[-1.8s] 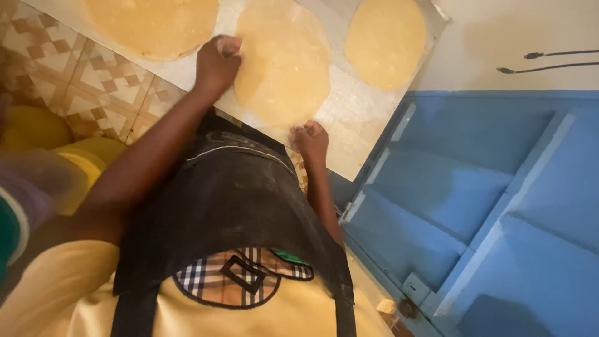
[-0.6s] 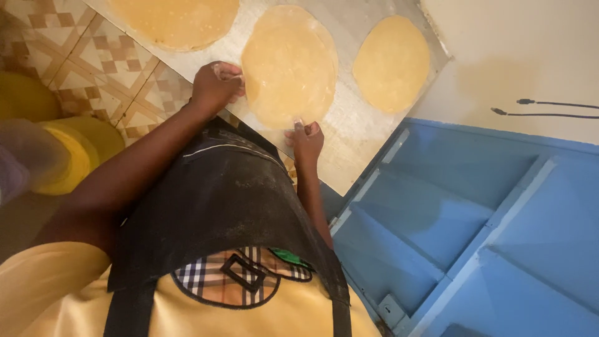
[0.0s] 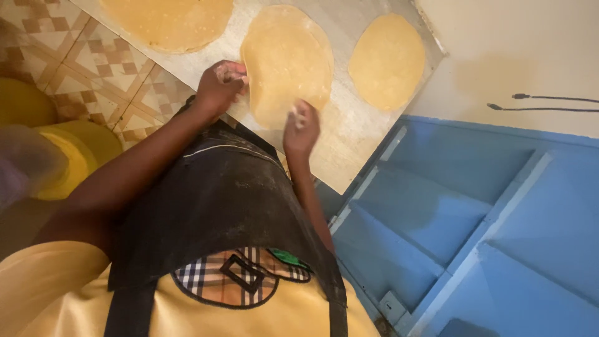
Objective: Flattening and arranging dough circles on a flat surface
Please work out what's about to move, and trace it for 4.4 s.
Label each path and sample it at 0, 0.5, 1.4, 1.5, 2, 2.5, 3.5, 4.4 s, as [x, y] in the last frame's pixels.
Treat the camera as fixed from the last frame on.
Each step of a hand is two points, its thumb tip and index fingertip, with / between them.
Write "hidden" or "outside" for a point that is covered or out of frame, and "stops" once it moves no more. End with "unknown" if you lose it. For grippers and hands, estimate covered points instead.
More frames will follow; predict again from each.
left hand: [245, 79]/[244, 73] [240, 74]/[243, 71] [240, 73]/[244, 74] [239, 73]/[244, 74] [238, 73]/[242, 72] [240, 78]/[246, 77] [243, 80]/[244, 67] [237, 63]/[237, 45]
right hand: [296, 109]/[307, 99] [251, 85]/[249, 77] [253, 84]/[247, 77] [251, 83]/[246, 77] [253, 82]/[247, 77] [250, 80]/[252, 77] [315, 107]/[323, 99] [326, 79]/[323, 87]

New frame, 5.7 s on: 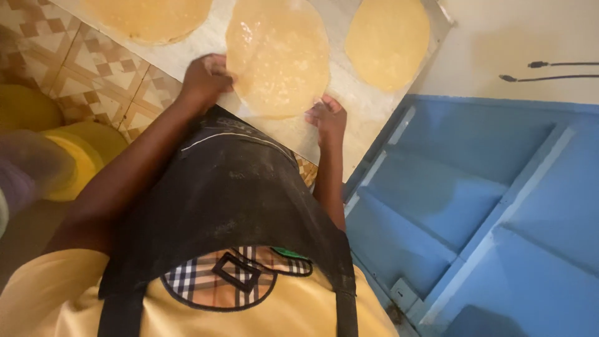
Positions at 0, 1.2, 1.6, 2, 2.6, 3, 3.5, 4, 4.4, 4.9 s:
thin speckled dough circle: [278, 55] [273, 56] [270, 54] [270, 50] [272, 50] [273, 48] [270, 48] stops
left hand: [235, 82]/[227, 63] [236, 106]/[236, 87] [221, 84]/[217, 72] [227, 86]/[221, 76] [230, 86]/[225, 71] [235, 84]/[230, 66] [224, 70]/[226, 58] [225, 78]/[226, 65] stops
right hand: [316, 102]/[322, 98] [310, 105]/[307, 101] [278, 115]/[278, 123] [273, 102]/[271, 105] [261, 102]/[260, 102] [233, 100]/[241, 77] [235, 100]/[235, 93] [240, 77]/[235, 77] stops

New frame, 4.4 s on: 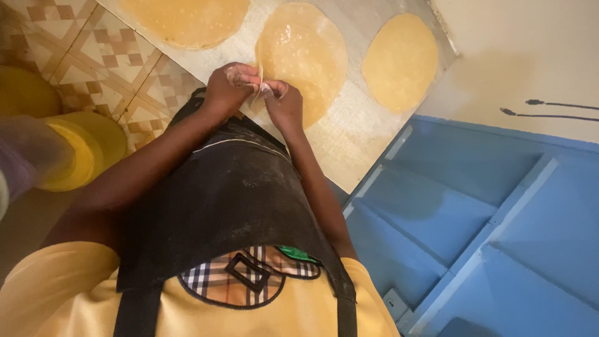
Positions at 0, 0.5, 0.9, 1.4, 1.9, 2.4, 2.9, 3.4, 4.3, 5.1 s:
left hand: [254, 85]/[256, 74] [255, 85]/[256, 74] [253, 85]/[255, 72] [254, 51]/[256, 42] [245, 72]/[250, 57] [259, 52]/[263, 38] [270, 50]/[268, 19] [304, 83]/[311, 75] [320, 80]/[324, 77] [296, 62]/[295, 50]
right hand: [266, 86]/[261, 87] [267, 87]/[260, 87] [266, 87]/[260, 88] [264, 89]/[260, 88] [332, 106]/[337, 102] [324, 98]/[339, 94] [326, 93]/[334, 91] [335, 91]/[338, 88] [327, 88]/[328, 79] [324, 90]/[326, 84]

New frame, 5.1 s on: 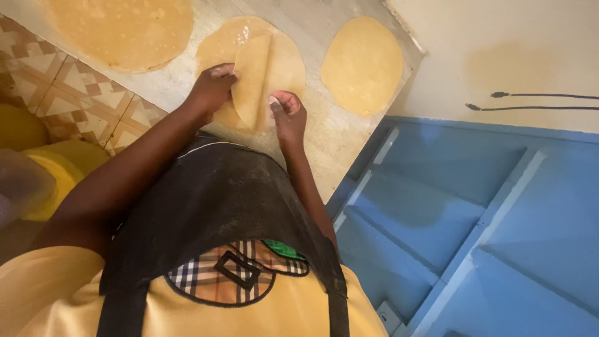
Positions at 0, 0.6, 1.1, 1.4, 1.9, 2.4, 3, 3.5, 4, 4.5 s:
thin speckled dough circle: [240, 70] [242, 57] [243, 56] [241, 56] [241, 59] [296, 77] [292, 26] [282, 13] stops
thin floury dough circle: [287, 70] [287, 70] [287, 70] [287, 70] [287, 70] [287, 70] [287, 70] [256, 77] [248, 76] [248, 75]
left hand: [240, 76]/[241, 65] [255, 65]/[244, 75] [257, 65]/[257, 71] [255, 70]/[246, 78] [272, 82]/[264, 70] [284, 66]/[293, 59] outside [234, 35]/[238, 24] [221, 41]/[219, 32] [212, 76]/[200, 61]
right hand: [272, 102]/[275, 95] [254, 98]/[260, 86] [256, 94]/[260, 86] [260, 93]/[262, 84] [263, 98]/[267, 89] [315, 95]/[311, 77] [326, 50]/[324, 40] [306, 80]/[313, 66] [301, 111]/[299, 118] [296, 100]/[297, 94]

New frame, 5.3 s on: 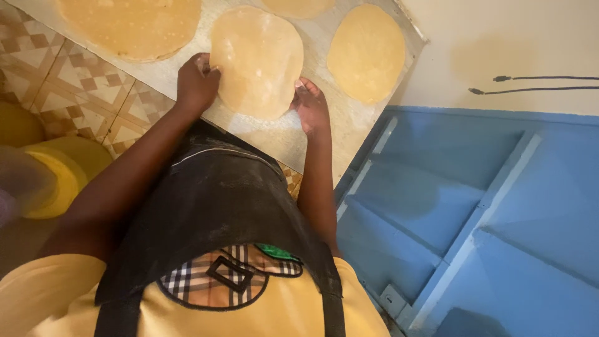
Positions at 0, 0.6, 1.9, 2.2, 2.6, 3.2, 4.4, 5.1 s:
thin floury dough circle: [256, 63] [257, 60] [267, 55] [264, 52] [266, 55] [267, 55] [259, 53] [262, 61]
thin pale dough circle: hidden hidden hidden [240, 94] [239, 93] [239, 83] [235, 69] [235, 62]
left hand: [218, 68]/[218, 63] [219, 91]/[217, 78] [240, 92]/[239, 79] [236, 94]/[243, 81] [234, 95]/[243, 80] [234, 87]/[233, 68] [224, 45]/[224, 30] [226, 25]/[227, 17]
right hand: [296, 83]/[291, 86] [296, 95]/[298, 91] [246, 97]/[248, 89] [251, 96]/[249, 90] [242, 93]/[246, 83] [253, 90]/[255, 81] [288, 59]/[288, 55] [283, 46]/[281, 39]

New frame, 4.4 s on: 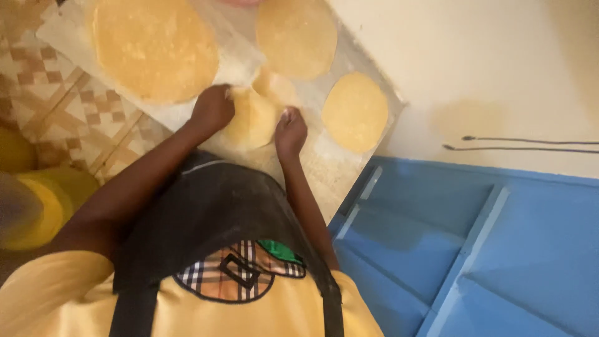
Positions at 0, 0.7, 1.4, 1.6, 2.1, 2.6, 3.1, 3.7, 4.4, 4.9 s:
thin floury dough circle: [263, 106] [264, 113] [275, 114] [291, 104] [263, 119] [265, 114] stops
thin pale dough circle: [241, 117] [240, 111] [256, 112] [259, 78] [254, 67] [246, 49] [308, 153] [354, 112] stops
left hand: [232, 97]/[234, 86] [237, 82]/[237, 76] [278, 68]/[282, 66] [255, 35]/[257, 41] unknown
right hand: [287, 112]/[287, 109] [284, 101]/[282, 96] [290, 94]/[287, 96] [318, 107]/[313, 107] [299, 129]/[297, 134] [299, 145]/[315, 127] [320, 178]/[327, 165] [376, 137]/[375, 137] [370, 137]/[378, 134] [375, 126]/[386, 126]

